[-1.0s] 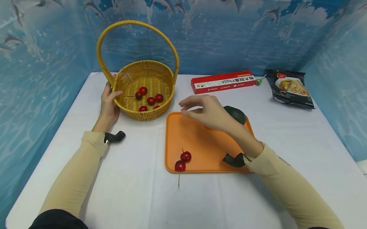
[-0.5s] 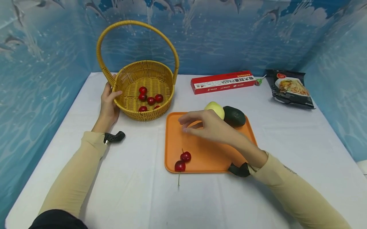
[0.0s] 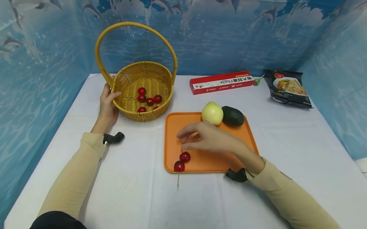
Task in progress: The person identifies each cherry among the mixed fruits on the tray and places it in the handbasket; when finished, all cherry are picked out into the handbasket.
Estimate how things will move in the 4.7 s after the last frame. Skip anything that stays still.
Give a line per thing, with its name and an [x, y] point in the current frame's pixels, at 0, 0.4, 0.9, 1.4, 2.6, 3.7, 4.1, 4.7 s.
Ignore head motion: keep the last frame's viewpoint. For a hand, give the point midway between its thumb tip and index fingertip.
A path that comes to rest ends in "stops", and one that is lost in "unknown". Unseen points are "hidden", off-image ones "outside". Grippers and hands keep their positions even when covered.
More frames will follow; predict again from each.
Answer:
dark red cherry with short stem: [185, 157] [184, 156] [184, 149] [185, 147] [175, 113] [149, 107] stops
right hand: [187, 144] [185, 153] [185, 151] [186, 148] [177, 112] [165, 88] [174, 99] [183, 118]

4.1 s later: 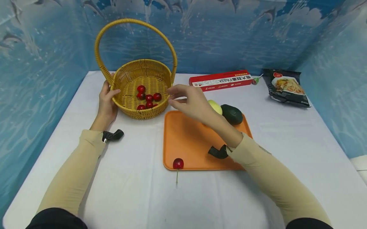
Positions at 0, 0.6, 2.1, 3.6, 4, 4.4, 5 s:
dark red cherry with long stem: [178, 163] [178, 163] [178, 164] [149, 96] [132, 94] stops
right hand: [174, 97] [183, 116] [181, 164] [153, 96] [142, 84] [153, 88] [190, 95]

